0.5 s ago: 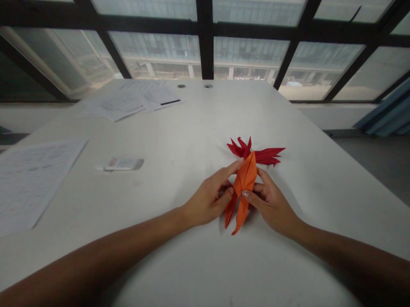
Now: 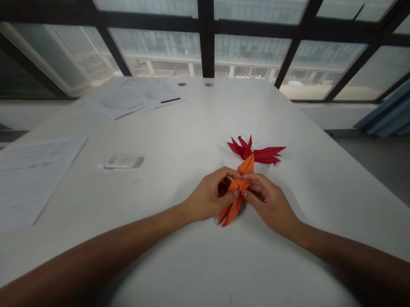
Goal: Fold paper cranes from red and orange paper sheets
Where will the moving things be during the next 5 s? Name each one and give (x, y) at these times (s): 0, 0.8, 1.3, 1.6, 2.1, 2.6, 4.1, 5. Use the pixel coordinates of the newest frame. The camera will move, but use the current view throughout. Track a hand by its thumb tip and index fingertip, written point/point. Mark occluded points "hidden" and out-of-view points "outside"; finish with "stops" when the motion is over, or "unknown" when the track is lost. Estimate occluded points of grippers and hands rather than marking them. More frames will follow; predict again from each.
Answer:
orange origami paper: (238, 188) (238, 187) (238, 189) (239, 188) (238, 192) (244, 196) (245, 192) (243, 188)
left hand: (236, 194)/(240, 182) (237, 187)/(235, 176) (233, 181)/(233, 169) (233, 180)/(235, 169) (241, 194)/(237, 172) (242, 197)/(248, 184) (243, 188)/(232, 185) (237, 182)/(235, 183)
right hand: (243, 192)/(241, 181) (244, 189)/(251, 185) (245, 190)/(250, 184) (245, 188)/(250, 183) (243, 190)/(246, 185) (243, 192)/(251, 180) (249, 191)/(247, 178) (248, 195)/(242, 181)

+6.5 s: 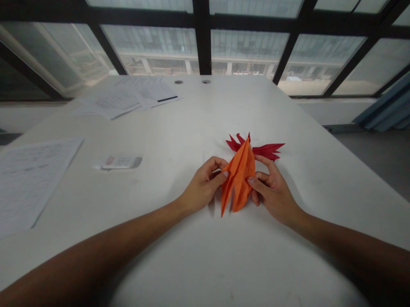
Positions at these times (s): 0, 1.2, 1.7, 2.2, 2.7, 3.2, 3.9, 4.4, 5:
orange origami paper: (239, 176) (237, 177) (237, 175) (238, 175) (238, 171) (239, 179) (238, 187) (239, 183) (237, 190)
left hand: (231, 172)/(228, 171) (237, 194)/(237, 181) (230, 183)/(229, 164) (225, 177)/(226, 177) (228, 171)/(226, 169) (233, 174)/(232, 164) (238, 200)/(246, 173) (241, 206)/(243, 166) (242, 187)/(235, 166)
right hand: (249, 178)/(253, 159) (238, 192)/(244, 189) (244, 183)/(246, 187) (245, 183)/(249, 184) (247, 179)/(249, 181) (249, 176)/(251, 185) (252, 176)/(249, 177) (245, 184)/(253, 170) (244, 190)/(252, 165)

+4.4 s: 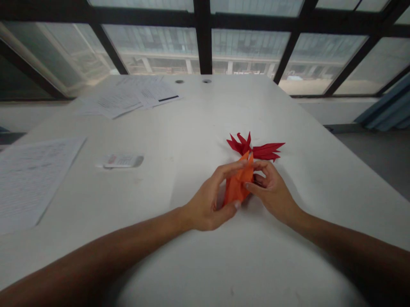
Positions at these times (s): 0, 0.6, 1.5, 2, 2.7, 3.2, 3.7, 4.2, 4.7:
left hand: (241, 204)/(243, 164) (242, 186)/(236, 165) (230, 171)/(229, 153) (235, 184)/(231, 160) (235, 188)/(236, 169) (238, 183)/(234, 166) (237, 173)/(232, 174) (239, 178)/(232, 178) (238, 177)/(229, 159)
right hand: (245, 182)/(253, 169) (244, 188)/(252, 164) (247, 179)/(247, 166) (245, 179)/(239, 170) (236, 195)/(243, 173) (239, 188)/(239, 174) (247, 176)/(248, 181) (246, 178)/(249, 180) (246, 180)/(250, 176)

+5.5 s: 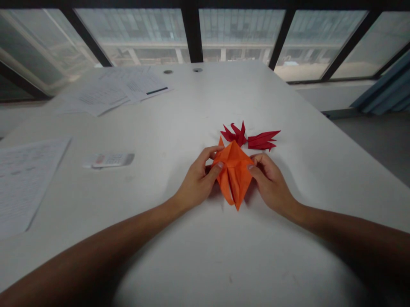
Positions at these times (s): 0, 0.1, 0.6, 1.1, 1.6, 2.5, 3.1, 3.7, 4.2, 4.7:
orange origami paper: (233, 171) (235, 172) (238, 174) (238, 172) (234, 169) (231, 172) (233, 167) (233, 162) (234, 166) (226, 161)
left hand: (224, 163)/(225, 151) (223, 163)/(225, 158) (236, 181)/(227, 159) (221, 174)/(222, 163) (214, 159)/(213, 164) (210, 166)/(215, 159) (209, 162)/(209, 159) (208, 163)/(221, 156) (226, 172)/(219, 156) (222, 172)/(218, 150)
right hand: (248, 165)/(253, 170) (249, 164)/(255, 168) (241, 172)/(241, 164) (241, 171)/(242, 169) (247, 169)/(249, 166) (254, 175)/(244, 177) (248, 167)/(245, 159) (255, 164)/(248, 160) (244, 166)/(247, 158) (244, 179)/(239, 158)

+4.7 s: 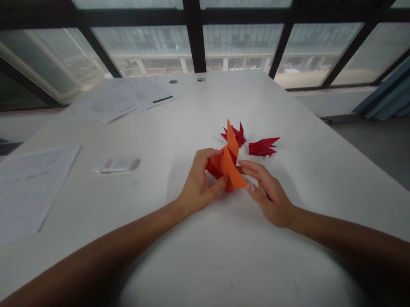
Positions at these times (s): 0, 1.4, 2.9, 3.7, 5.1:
orange origami paper: (228, 166) (235, 170) (237, 163) (242, 161) (237, 178)
left hand: (224, 177)/(221, 156) (230, 180)/(233, 175) (228, 169)/(228, 176) (227, 175)/(229, 150) (236, 178)/(230, 164)
right hand: (246, 185)/(240, 163) (251, 180)/(246, 166) (244, 181)/(246, 176) (243, 180)/(244, 168) (247, 184)/(244, 173)

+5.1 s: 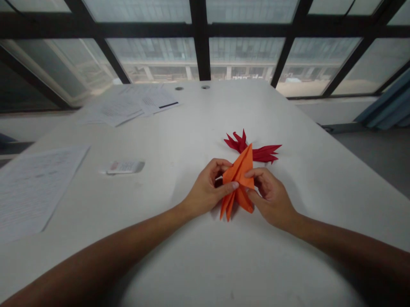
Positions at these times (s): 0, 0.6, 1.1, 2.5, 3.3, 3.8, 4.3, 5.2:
orange origami paper: (238, 182) (239, 181) (240, 186) (234, 181) (237, 177) (236, 188) (232, 186) (239, 180)
left hand: (238, 182)/(232, 168) (224, 176)/(221, 181) (225, 182)/(234, 171) (215, 173)/(219, 165) (228, 180)/(225, 174) (230, 168)/(226, 169) (225, 163)/(214, 171) (239, 185)/(232, 169)
right hand: (248, 188)/(246, 177) (249, 188)/(246, 174) (241, 182)/(243, 173) (248, 176)/(247, 169) (250, 175)/(253, 169) (251, 183)/(244, 183) (256, 172)/(253, 171) (245, 177)/(242, 173)

